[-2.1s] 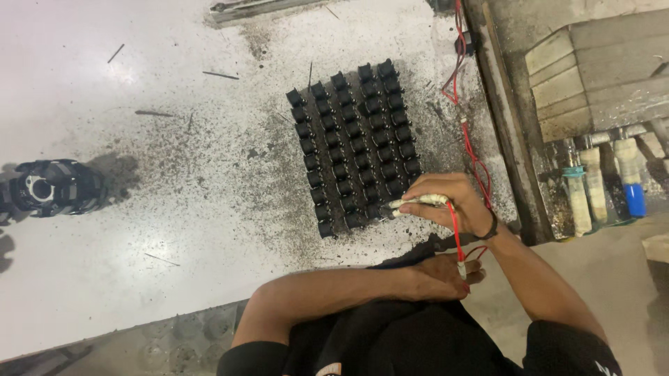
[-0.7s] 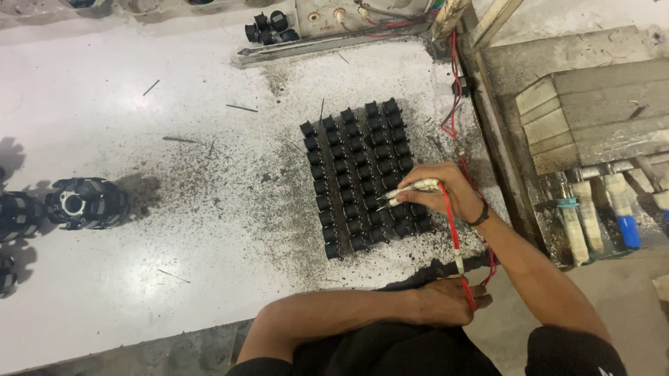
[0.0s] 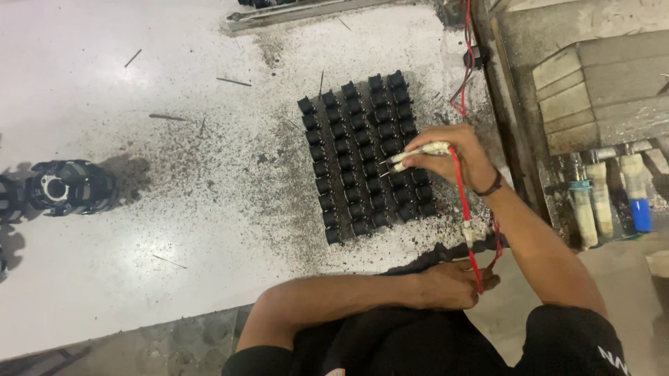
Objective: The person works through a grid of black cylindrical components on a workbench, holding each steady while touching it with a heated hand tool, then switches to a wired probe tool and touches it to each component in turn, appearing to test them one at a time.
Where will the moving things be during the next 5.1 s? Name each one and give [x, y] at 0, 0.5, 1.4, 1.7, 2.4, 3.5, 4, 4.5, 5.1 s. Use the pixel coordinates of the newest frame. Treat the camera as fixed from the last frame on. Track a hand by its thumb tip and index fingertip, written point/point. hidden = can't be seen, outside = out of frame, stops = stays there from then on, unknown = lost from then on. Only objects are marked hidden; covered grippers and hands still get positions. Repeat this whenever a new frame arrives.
white two-pronged test probe with red wires: [429, 150] [433, 140] [417, 114] [413, 115] [416, 86] [401, 63] [379, 74] [381, 94] [387, 112]
left hand: [461, 299]/[464, 290] [466, 297]/[470, 288] [486, 302]/[513, 278] [490, 297]/[516, 274] [489, 303]/[502, 286] [480, 292]/[496, 285] [478, 290]/[497, 284] [476, 292]/[503, 286] [487, 296]/[497, 289]
right hand: [408, 165]/[410, 152] [411, 157]/[411, 143] [399, 128]/[398, 117] [393, 128]/[394, 118] [394, 101]/[395, 91] [378, 77]/[381, 68] [356, 86]/[359, 79] [364, 105]/[366, 96] [371, 122]/[371, 112]

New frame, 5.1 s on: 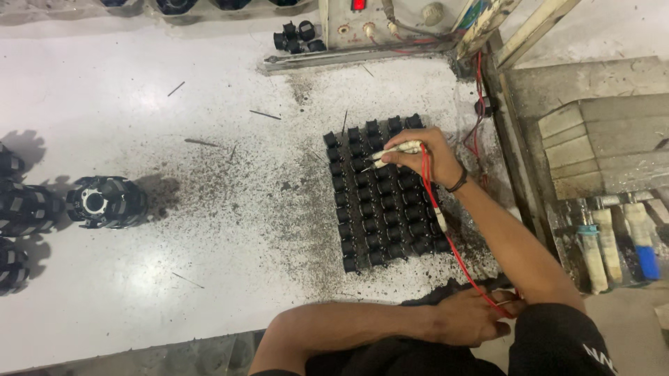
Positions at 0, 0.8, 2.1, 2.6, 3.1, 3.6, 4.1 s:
white two-pronged test probe with red wires: [401, 149] [408, 166] [425, 212] [415, 212] [420, 229] [432, 245] [423, 250]
left hand: [496, 337]/[506, 330] [494, 334]/[507, 324] [465, 343]/[470, 337] [468, 343]/[471, 335] [473, 298]/[479, 302] [487, 302]/[490, 310] [476, 314]/[483, 310]
right hand: [386, 158]/[386, 149] [393, 178]/[394, 166] [408, 221]/[409, 207] [399, 222]/[400, 210] [405, 242]/[403, 228] [416, 256]/[415, 240] [410, 262]/[407, 246]

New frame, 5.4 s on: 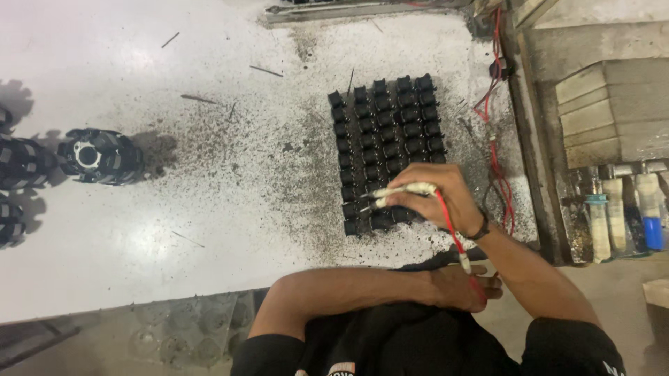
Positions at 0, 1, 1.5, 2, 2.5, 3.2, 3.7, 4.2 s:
white two-pronged test probe with red wires: [410, 190] [389, 164] [390, 148] [385, 133] [388, 115] [383, 110] [380, 99] [382, 81]
left hand: [480, 298]/[485, 294] [478, 300]/[500, 295] [488, 303]/[491, 294] [493, 297]/[506, 286] [499, 294]/[507, 279] [497, 290]/[506, 274] [495, 291]/[498, 282] [493, 295]/[491, 289]
right hand: [389, 201]/[391, 188] [375, 175]/[376, 163] [373, 160]/[375, 148] [368, 144]/[371, 132] [372, 126]/[374, 116] [370, 122]/[371, 110] [362, 109]/[364, 98] [362, 93]/[365, 84]

